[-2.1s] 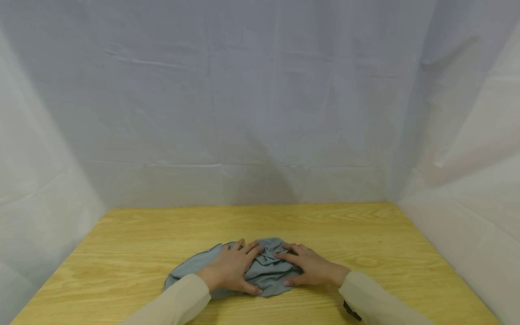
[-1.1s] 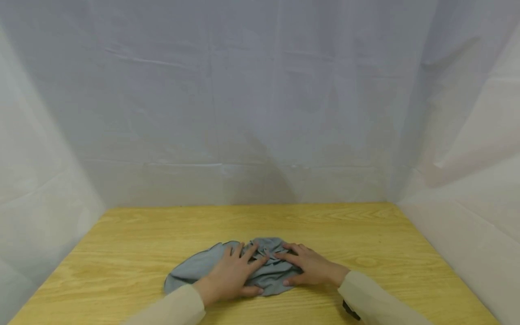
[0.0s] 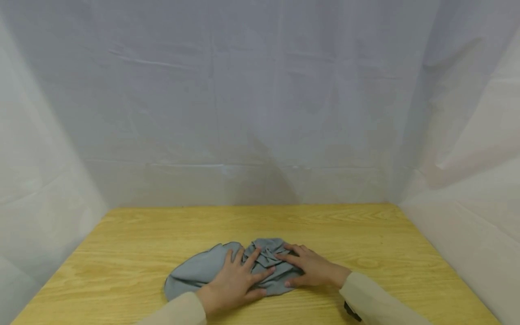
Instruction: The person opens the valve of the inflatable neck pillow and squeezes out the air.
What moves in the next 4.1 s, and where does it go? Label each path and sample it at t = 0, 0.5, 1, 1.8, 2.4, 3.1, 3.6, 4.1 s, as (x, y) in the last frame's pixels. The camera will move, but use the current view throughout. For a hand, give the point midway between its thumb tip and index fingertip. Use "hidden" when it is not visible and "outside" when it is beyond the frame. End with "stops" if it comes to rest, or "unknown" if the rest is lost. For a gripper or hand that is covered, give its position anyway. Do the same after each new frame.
left hand: (265, 275) (267, 273) (266, 274) (247, 266) (228, 272) (227, 271) (225, 263) (224, 262)

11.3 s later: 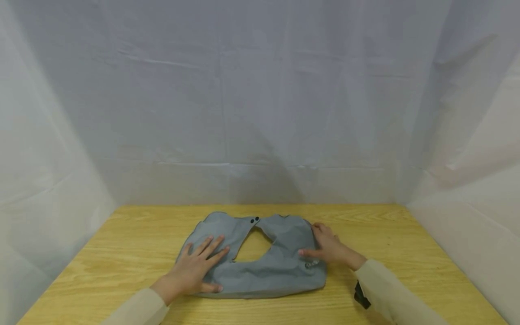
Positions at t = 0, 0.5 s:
right hand: (297, 234) (287, 251)

